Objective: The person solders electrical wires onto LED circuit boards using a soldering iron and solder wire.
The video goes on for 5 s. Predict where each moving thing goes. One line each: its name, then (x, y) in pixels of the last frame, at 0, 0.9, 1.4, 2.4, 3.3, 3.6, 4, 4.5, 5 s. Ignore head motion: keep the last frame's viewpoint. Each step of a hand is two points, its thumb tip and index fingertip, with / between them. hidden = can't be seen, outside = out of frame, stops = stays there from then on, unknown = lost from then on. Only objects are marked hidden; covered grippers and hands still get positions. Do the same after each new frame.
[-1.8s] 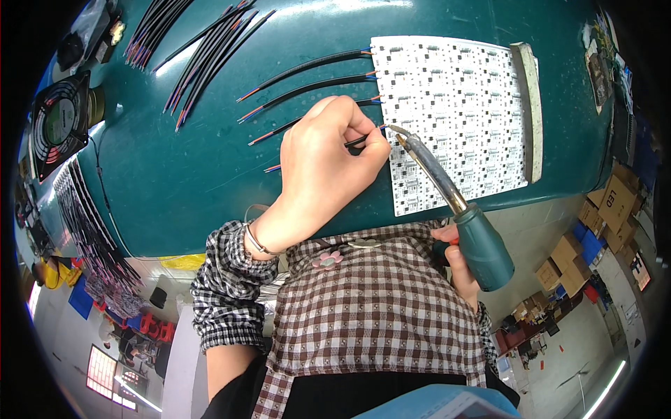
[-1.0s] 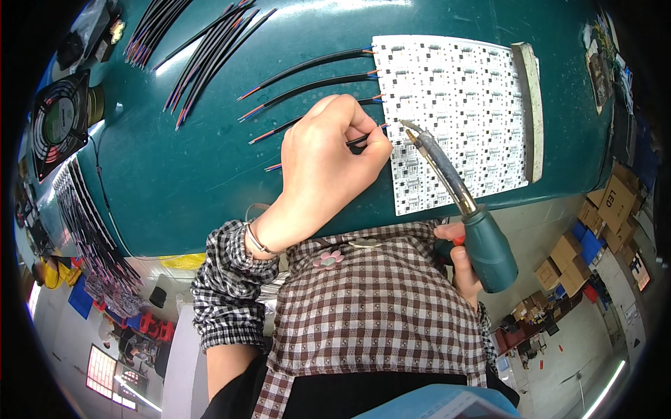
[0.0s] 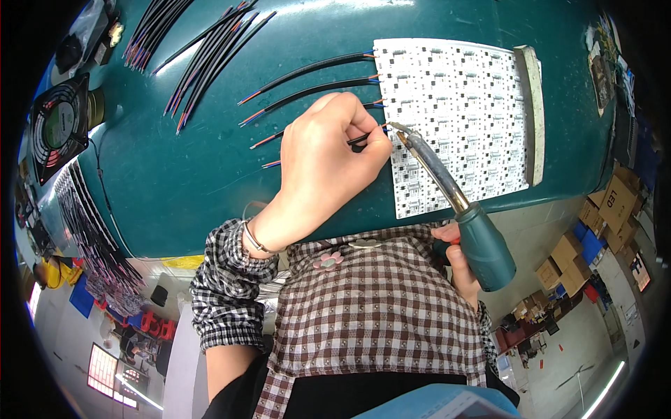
green soldering gun: (474, 221) (479, 224) (595, 231) (586, 208) (543, 229) (513, 237) (500, 241) (481, 245) (476, 242)
short black two-core wire: (354, 139) (355, 139) (309, 161) stops
short black two-core wire: hidden hidden hidden hidden (349, 156) (352, 166) (357, 170) (362, 168) (363, 169)
left hand: (374, 133)/(360, 134) (373, 132)/(359, 133) (256, 30)/(254, 1) (275, 34)/(259, 28) (382, 155)/(375, 148) (380, 160)/(373, 158) (377, 160)/(372, 155) (380, 160)/(368, 163) (381, 162)/(368, 164)
right hand: (437, 249)/(458, 211) (452, 250)/(452, 217) (582, 249)/(581, 208) (579, 224)/(571, 184) (528, 258)/(518, 208) (494, 268)/(482, 227) (478, 273)/(470, 234) (457, 270)/(453, 248) (449, 266)/(451, 244)

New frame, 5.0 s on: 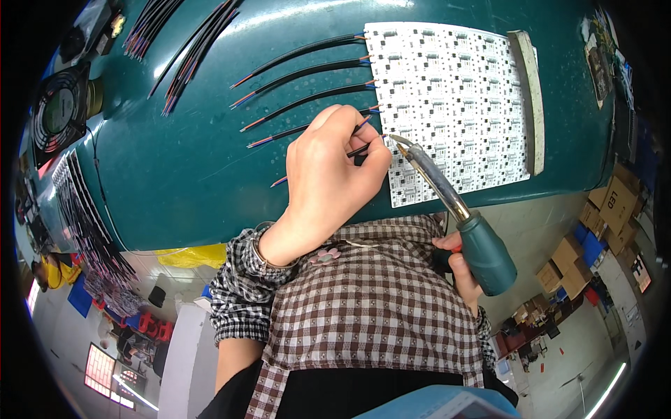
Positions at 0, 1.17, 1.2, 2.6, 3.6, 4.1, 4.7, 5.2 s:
green soldering gun: (476, 230) (496, 230) (496, 229) (473, 228) (491, 243) (480, 244) (474, 242) (469, 241)
short black two-core wire: (354, 152) (347, 151) (347, 150) (351, 151) (288, 161) stops
short black two-core wire: (358, 128) (350, 132) (349, 131) (352, 136) (353, 175) (355, 171) stops
left hand: (372, 142)/(359, 143) (369, 143)/(362, 139) (368, 141)/(361, 137) (371, 139)/(361, 139) (371, 161)/(367, 156) (373, 162)/(366, 163) (377, 163)/(368, 164) unknown
right hand: (448, 255)/(450, 234) (471, 257)/(464, 224) (471, 256)/(463, 223) (436, 256)/(455, 220) (460, 271)/(461, 232) (445, 268)/(457, 237) (438, 266)/(456, 232) (433, 265)/(453, 233)

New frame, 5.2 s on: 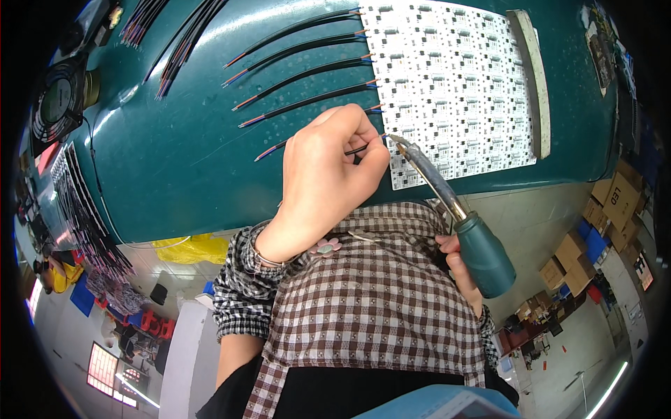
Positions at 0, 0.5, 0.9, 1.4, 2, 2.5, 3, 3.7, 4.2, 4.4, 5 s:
green soldering gun: (473, 230) (485, 233) (484, 230) (479, 228) (484, 233) (504, 220) (508, 204) (513, 221) (507, 220) (508, 227) (493, 241)
short black two-core wire: (353, 152) (353, 152) (354, 145) (358, 145) (357, 147) (375, 132) stops
short black two-core wire: hidden hidden hidden hidden hidden hidden hidden (210, 36) (321, 131) (345, 173) (357, 164)
short black two-core wire: hidden hidden hidden hidden hidden hidden hidden (210, 31) (330, 117) (354, 165) (355, 152)
right hand: (436, 255)/(455, 222) (449, 259)/(460, 223) (447, 258)/(458, 226) (441, 254)/(460, 217) (446, 259)/(460, 224) (481, 248)/(481, 207) (485, 233)/(483, 193) (487, 246)/(485, 204) (482, 246)/(478, 208) (482, 254)/(476, 217) (466, 272)/(465, 237)

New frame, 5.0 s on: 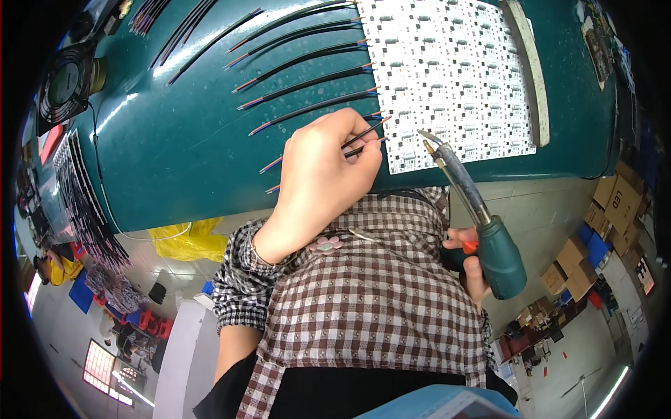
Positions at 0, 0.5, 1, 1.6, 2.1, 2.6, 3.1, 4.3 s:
green soldering gun: (493, 234) (482, 237) (496, 159) (511, 213) (485, 238) (480, 238) stops
short black two-core wire: (353, 153) (360, 154) (372, 201) (353, 157) stops
short black two-core wire: (351, 140) (359, 141) (375, 189) (350, 142) (357, 140) stops
left hand: (372, 144)/(364, 140) (375, 148)/(363, 147) (408, 195)/(394, 195) (375, 147)/(363, 149) (369, 149)/(362, 148) (373, 152)/(363, 150) stops
right hand: (466, 265)/(464, 230) (447, 261)/(459, 232) (429, 205)/(454, 165) (489, 242)/(485, 202) (454, 265)/(470, 226) (445, 265)/(464, 230) stops

